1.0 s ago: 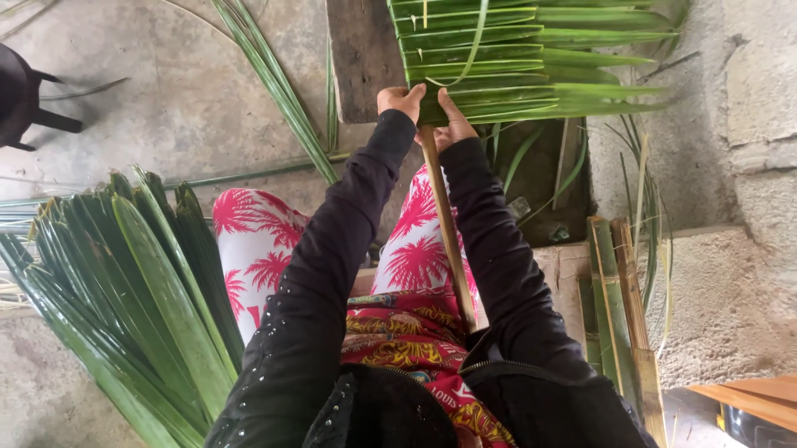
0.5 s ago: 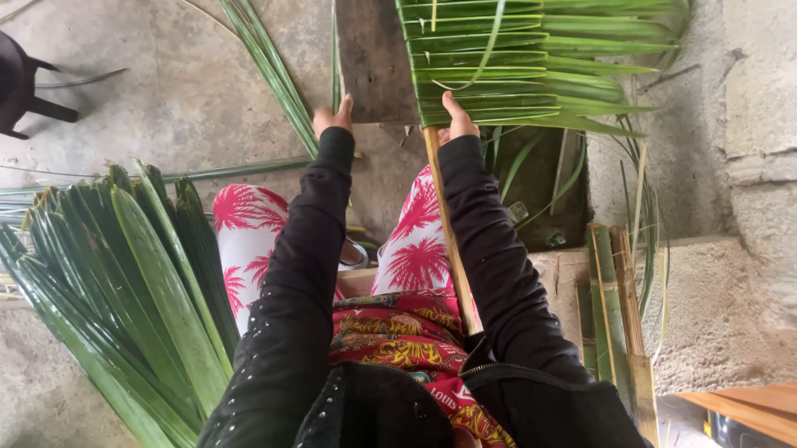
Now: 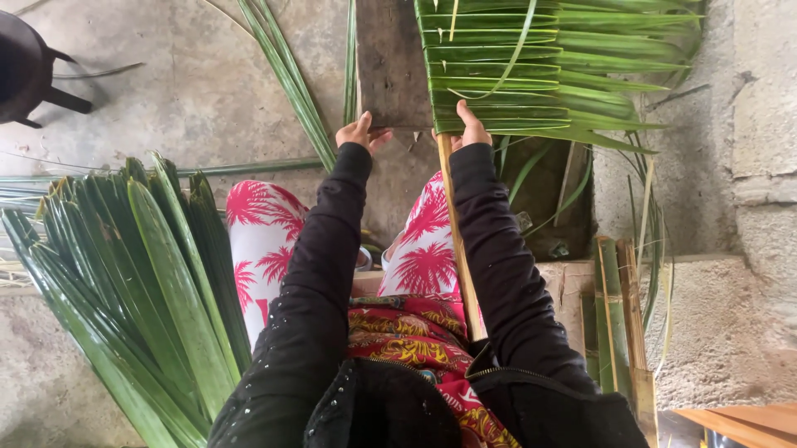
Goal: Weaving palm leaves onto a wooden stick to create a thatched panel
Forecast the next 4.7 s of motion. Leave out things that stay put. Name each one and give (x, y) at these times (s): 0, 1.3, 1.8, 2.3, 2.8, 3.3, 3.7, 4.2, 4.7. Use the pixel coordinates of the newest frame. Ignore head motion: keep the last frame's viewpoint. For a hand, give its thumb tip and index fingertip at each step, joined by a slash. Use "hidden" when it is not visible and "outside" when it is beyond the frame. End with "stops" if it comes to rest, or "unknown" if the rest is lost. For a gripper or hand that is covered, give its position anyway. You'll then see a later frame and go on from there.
palm leaf panel on a wooden stick: (523, 72) (514, 77) (511, 83) (508, 81) (508, 75) (506, 74) (498, 76) (502, 68) (516, 62)
thin palm stitching strip: (523, 37) (523, 37) (523, 37) (497, 31) (507, 41) (518, 49) (522, 58) (508, 36) (614, 103)
left hand: (367, 110)/(367, 120) (393, 80)/(394, 82) unknown
right hand: (458, 94)/(466, 115) (458, 102)/(456, 113) (448, 95)/(458, 117) (438, 91)/(450, 117) (451, 104)/(450, 106) (449, 104)/(449, 102) (443, 105)/(438, 110) (441, 94)/(437, 109) (456, 95)/(457, 98)

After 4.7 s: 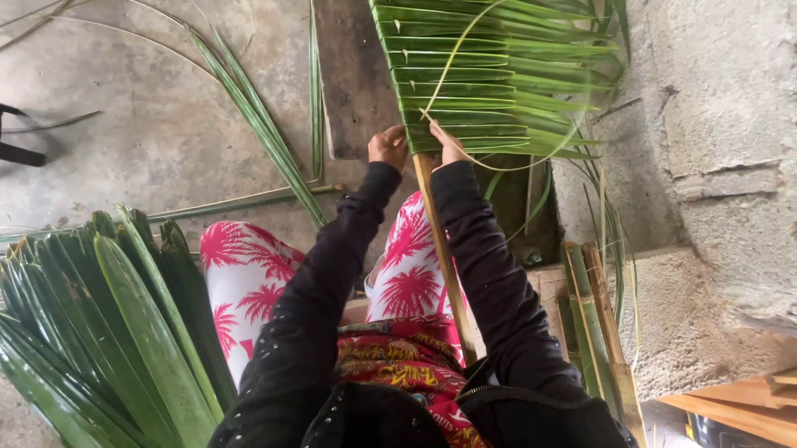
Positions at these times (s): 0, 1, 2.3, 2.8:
thin palm stitching strip: (575, 122) (496, 89) (482, 89) (475, 90)
left hand: (408, 137)/(409, 131) (409, 149)/(413, 145) (406, 148)/(405, 150) (407, 144)/(405, 148)

